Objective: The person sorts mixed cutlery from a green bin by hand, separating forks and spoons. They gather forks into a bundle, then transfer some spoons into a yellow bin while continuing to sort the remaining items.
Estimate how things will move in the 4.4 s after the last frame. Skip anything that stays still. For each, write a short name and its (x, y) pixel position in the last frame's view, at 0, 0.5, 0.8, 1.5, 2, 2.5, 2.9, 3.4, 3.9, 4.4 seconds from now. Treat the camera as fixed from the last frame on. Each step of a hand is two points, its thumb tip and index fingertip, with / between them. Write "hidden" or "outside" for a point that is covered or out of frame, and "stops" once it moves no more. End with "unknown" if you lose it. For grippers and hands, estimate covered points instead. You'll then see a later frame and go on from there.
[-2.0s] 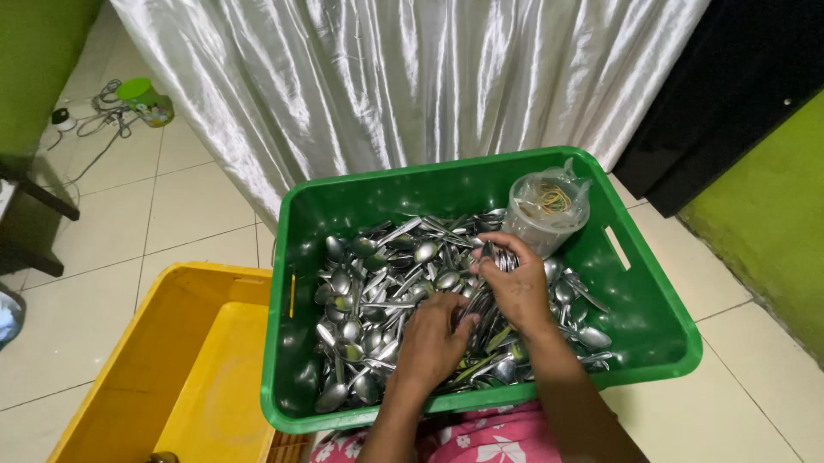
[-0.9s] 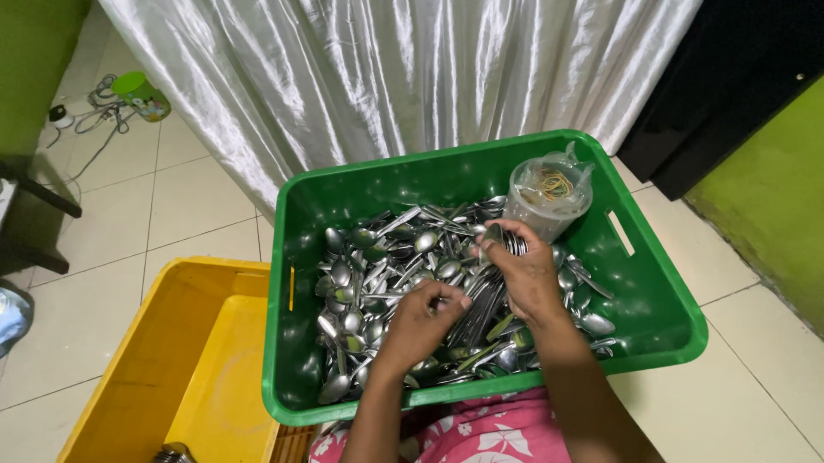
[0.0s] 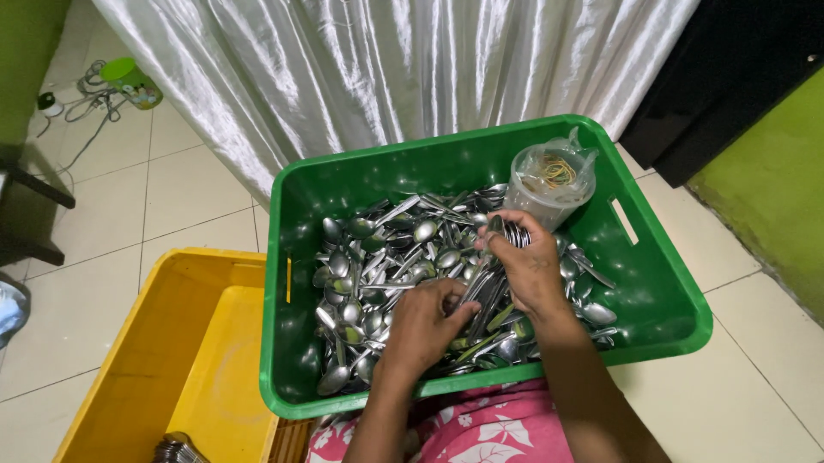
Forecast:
bundle of metal spoons: (489, 280) (486, 281) (487, 280) (485, 286) (449, 267) (390, 271) (420, 291) (426, 282) (437, 272) (438, 270)
left hand: (474, 314)/(466, 302) (468, 303)/(460, 297) (471, 306)/(463, 313) (467, 288)/(467, 283) (484, 289)/(457, 232) (402, 253)/(422, 255) (425, 271)/(447, 277) (422, 266)/(435, 288) (428, 268)/(429, 263) (429, 264)/(425, 258)
right hand: (488, 235)/(493, 214) (484, 235)/(489, 216) (485, 235)/(491, 216) (495, 228)/(504, 212) (500, 223)/(487, 232) (435, 278)/(434, 287) (444, 309)/(419, 309) (430, 309)/(416, 318) (447, 286)/(423, 295) (444, 290)/(427, 296)

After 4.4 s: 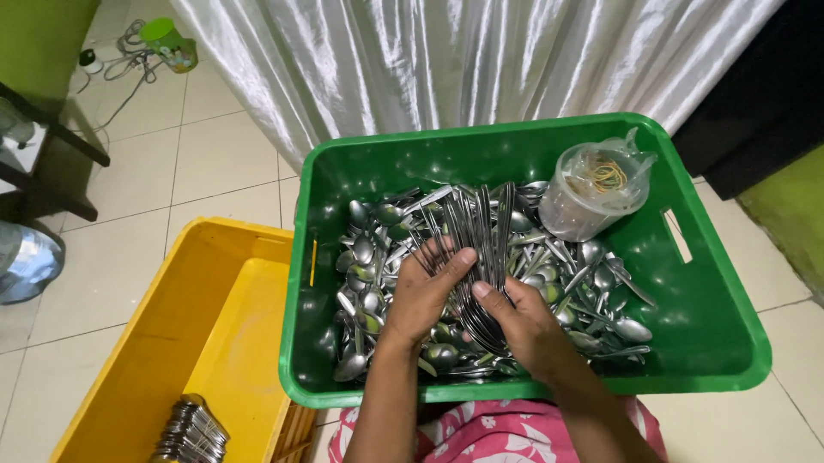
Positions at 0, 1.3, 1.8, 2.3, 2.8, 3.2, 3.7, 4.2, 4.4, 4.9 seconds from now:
bundle of metal spoons: (478, 268) (477, 269) (476, 270) (470, 268) (473, 268) (474, 267) (477, 267) (475, 271) (474, 268) (454, 266)
left hand: (469, 261)/(464, 253) (465, 260)/(466, 250) (470, 263)/(465, 265) (462, 260)/(456, 259) (460, 252)/(456, 244) (440, 245)/(449, 244) (447, 247)/(445, 254) (450, 238)/(445, 230) (445, 235)/(448, 232) (407, 235)/(409, 221)
right hand: (482, 289)/(462, 293) (483, 288)/(471, 293) (482, 287)/(479, 292) (474, 297)/(465, 299) (473, 289)/(465, 291) (474, 290)/(468, 288) (473, 290)/(470, 296) (464, 280)/(453, 283) (464, 288)/(458, 287) (452, 317)/(441, 303)

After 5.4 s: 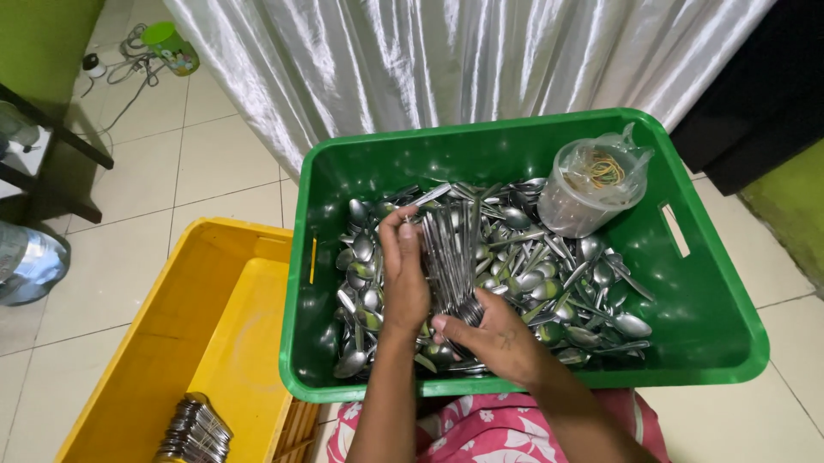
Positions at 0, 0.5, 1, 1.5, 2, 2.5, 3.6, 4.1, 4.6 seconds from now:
bundle of metal spoons: (452, 268) (467, 257) (467, 257) (464, 259) (464, 257) (467, 256) stops
left hand: (405, 231)/(416, 211) (460, 259)/(452, 244) (448, 257)/(447, 241) (450, 256)/(447, 246) (452, 252)/(448, 237) (453, 254)/(450, 244) (452, 255)/(450, 239) (450, 260)/(450, 220) (451, 260)/(454, 241)
right hand: (441, 325)/(436, 307) (449, 307)/(454, 296) (453, 306)/(456, 299) (452, 308)/(453, 296) (452, 305)/(452, 295) (453, 304)/(459, 298) (464, 297)/(458, 292) (461, 299)/(457, 290) (467, 300)/(466, 295)

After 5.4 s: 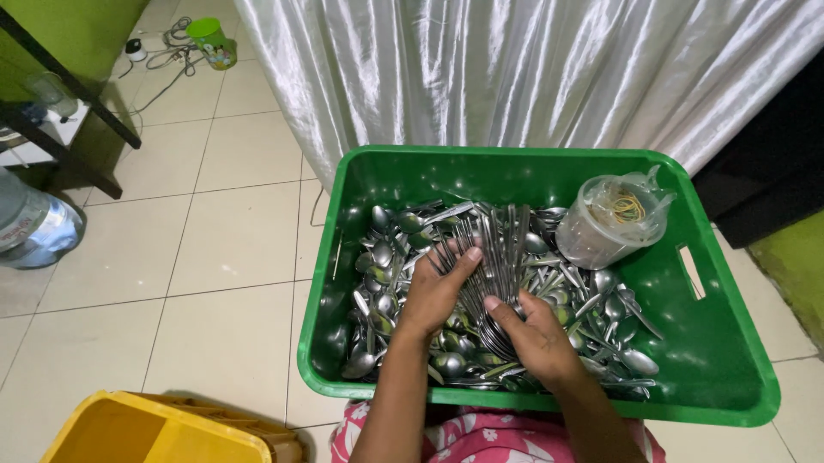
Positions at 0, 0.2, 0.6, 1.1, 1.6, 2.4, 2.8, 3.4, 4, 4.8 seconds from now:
bundle of metal spoons: (491, 278) (479, 281) (475, 281) (478, 289) (481, 301) (479, 300) (475, 299) (460, 303) stops
left hand: (475, 256)/(476, 257) (467, 255)/(473, 253) (486, 276)/(491, 276) (501, 278)/(498, 277) (496, 276)/(498, 275) (462, 249)/(494, 272) (470, 253)/(487, 267) (468, 261)/(475, 254) (464, 261)/(465, 266) (471, 265)/(469, 256)
right hand: (492, 306)/(484, 309) (482, 312)/(471, 313) (467, 321)/(464, 309) (499, 294)/(482, 296) (493, 317)/(469, 339) (460, 357)/(456, 345) (464, 341)/(460, 353) (472, 329)/(446, 341) (472, 321)/(447, 333) (444, 355)/(441, 342)

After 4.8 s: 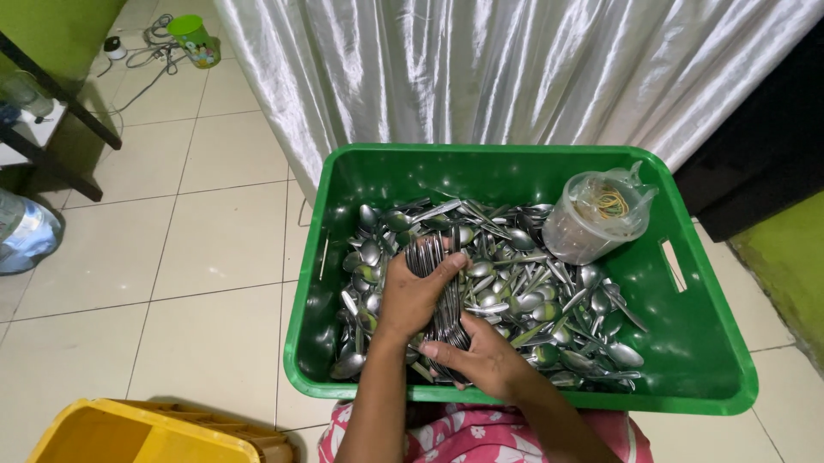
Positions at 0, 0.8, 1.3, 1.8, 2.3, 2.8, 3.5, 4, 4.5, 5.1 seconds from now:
bundle of metal spoons: (443, 304) (453, 289) (470, 272) (472, 268) (470, 269) (469, 269) (455, 282) (505, 257) (494, 260) (483, 264)
left hand: (457, 261)/(455, 252) (452, 250)/(452, 263) (448, 255)/(453, 250) (447, 258)/(450, 239) (448, 260)/(429, 228) (447, 260)/(445, 259) (415, 242)/(415, 253) (392, 215)/(339, 211) (495, 267)/(482, 248) (470, 266)/(472, 253)
right hand: (432, 352)/(429, 339) (439, 341)/(437, 318) (458, 326)/(456, 300) (463, 322)/(458, 291) (465, 317)/(463, 287) (464, 319)/(459, 295) (464, 341)/(459, 307) (500, 315)/(512, 309) (493, 322)/(494, 303) (480, 335)/(473, 306)

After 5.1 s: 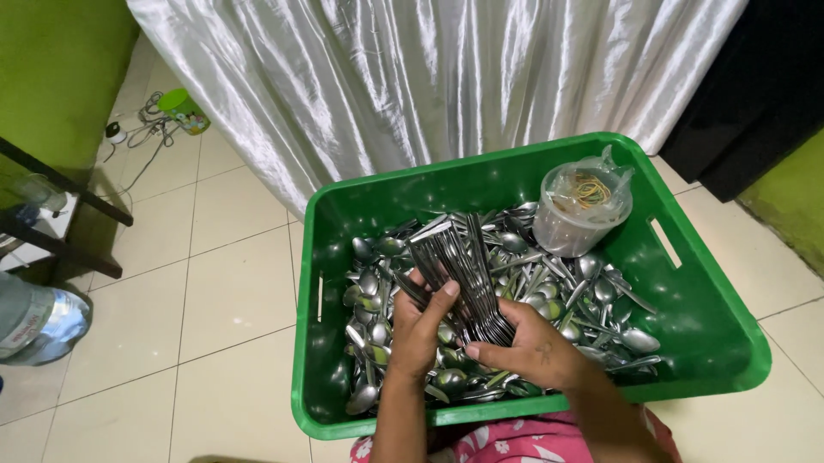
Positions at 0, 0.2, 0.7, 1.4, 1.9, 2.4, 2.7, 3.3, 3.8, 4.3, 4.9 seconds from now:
bundle of metal spoons: (466, 283) (464, 283) (463, 282) (456, 286) (442, 294) (468, 289) (480, 278) (463, 290) (478, 280) (456, 292) (486, 271)
metal spoon: hidden hidden hidden (422, 295) (418, 315) (326, 289) hidden hidden hidden hidden hidden
metal spoon: hidden hidden hidden hidden hidden hidden (450, 294) (434, 313) hidden hidden hidden
metal spoon: hidden hidden hidden hidden hidden hidden hidden hidden (447, 301) (434, 316) hidden
left hand: (451, 289)/(453, 274) (452, 290)/(454, 271) (441, 283)/(436, 266) (425, 276)/(423, 273) (398, 270)/(402, 279) (282, 273)/(255, 271) (449, 282)/(431, 272) (398, 265)/(409, 278) (412, 273)/(422, 278) (414, 281)/(417, 281) (374, 268)/(319, 251)
right hand: (476, 354)/(466, 326) (472, 352)/(464, 320) (474, 341)/(469, 313) (466, 339)/(464, 318) (458, 347)/(476, 300) (486, 339)/(477, 302) (496, 335)/(499, 315) (483, 346)/(481, 325) (498, 338)/(499, 320) (481, 347)/(475, 323) (498, 329)/(501, 310)

